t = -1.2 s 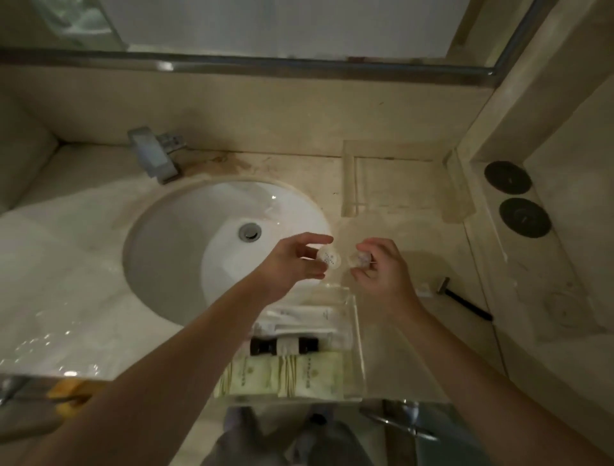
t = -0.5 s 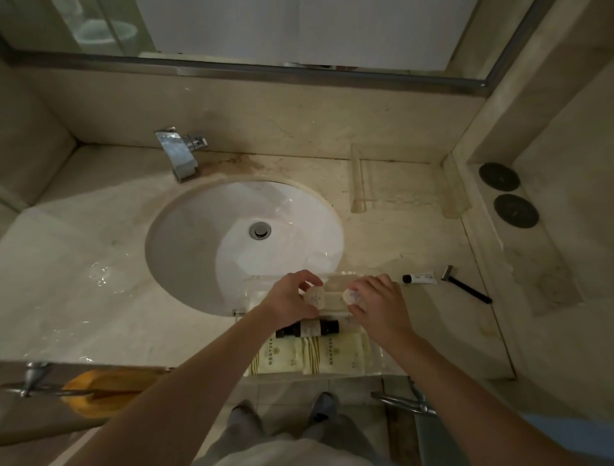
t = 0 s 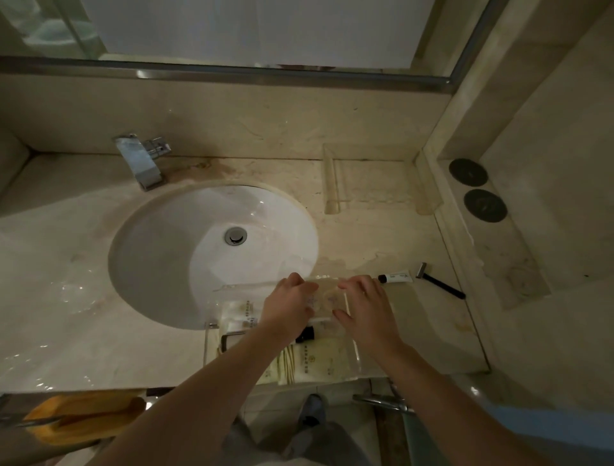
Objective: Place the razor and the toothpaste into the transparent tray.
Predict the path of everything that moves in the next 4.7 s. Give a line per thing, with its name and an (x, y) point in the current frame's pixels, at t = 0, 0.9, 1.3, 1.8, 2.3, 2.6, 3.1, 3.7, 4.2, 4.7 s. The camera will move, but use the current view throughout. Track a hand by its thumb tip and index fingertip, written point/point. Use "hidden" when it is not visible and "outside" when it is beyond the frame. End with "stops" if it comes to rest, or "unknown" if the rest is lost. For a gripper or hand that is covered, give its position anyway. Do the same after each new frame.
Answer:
small white toothpaste tube with black cap: (395, 278) (395, 278) (400, 275) (379, 251) (283, 278) (244, 327) (261, 367) (264, 360) (255, 354) (265, 346)
black razor: (440, 283) (440, 283) (435, 282) (416, 266) (332, 280) (293, 324) (301, 359) (299, 355) (306, 351) (316, 346)
left hand: (310, 305)/(317, 281) (377, 276)/(375, 267) (392, 277)/(389, 267) (371, 258)/(371, 249) (283, 284)/(277, 269) (242, 324)/(261, 309) (252, 363)/(258, 360) (256, 356)/(259, 352) (199, 322)/(193, 324) (218, 325)/(221, 331)
right hand: (335, 312)/(338, 285) (415, 289)/(416, 282) (429, 285)/(429, 279) (413, 268)/(417, 269) (324, 279)/(333, 278) (289, 328)/(291, 325) (296, 363)/(294, 355) (296, 360)/(294, 350) (338, 312)/(347, 305) (359, 311)/(360, 314)

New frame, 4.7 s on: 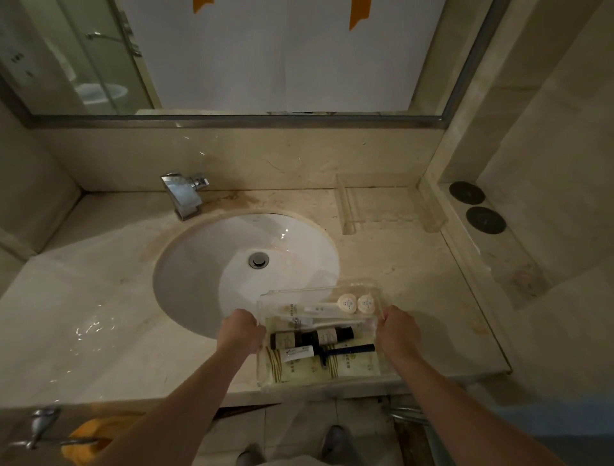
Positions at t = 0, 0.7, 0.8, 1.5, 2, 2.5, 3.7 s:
small round white toiletry bottle: (346, 304) (414, 251) (416, 246) (419, 228) (414, 215) (415, 212) (406, 180)
small round white toiletry bottle: (366, 304) (432, 254) (433, 249) (435, 230) (430, 216) (430, 212) (420, 180)
small white toothpaste tube with black cap: (300, 353) (371, 282) (373, 277) (381, 258) (379, 245) (380, 244) (374, 207)
black razor: (347, 351) (413, 287) (414, 283) (413, 260) (411, 246) (416, 244) (407, 205)
transparent tray of toiletries: (319, 337) (389, 274) (391, 269) (396, 252) (393, 239) (395, 236) (390, 201)
left hand: (257, 333)/(260, 339) (336, 260)/(340, 266) (339, 255)/(343, 261) (351, 236)/(355, 244) (349, 227)/(353, 232) (347, 241)/(352, 257) (337, 206)/(331, 223)
right hand: (383, 317)/(384, 321) (448, 270)/(446, 273) (445, 264)/(448, 268) (435, 243)/(441, 247) (434, 227)/(433, 229) (441, 246)/(456, 249) (423, 216)/(417, 215)

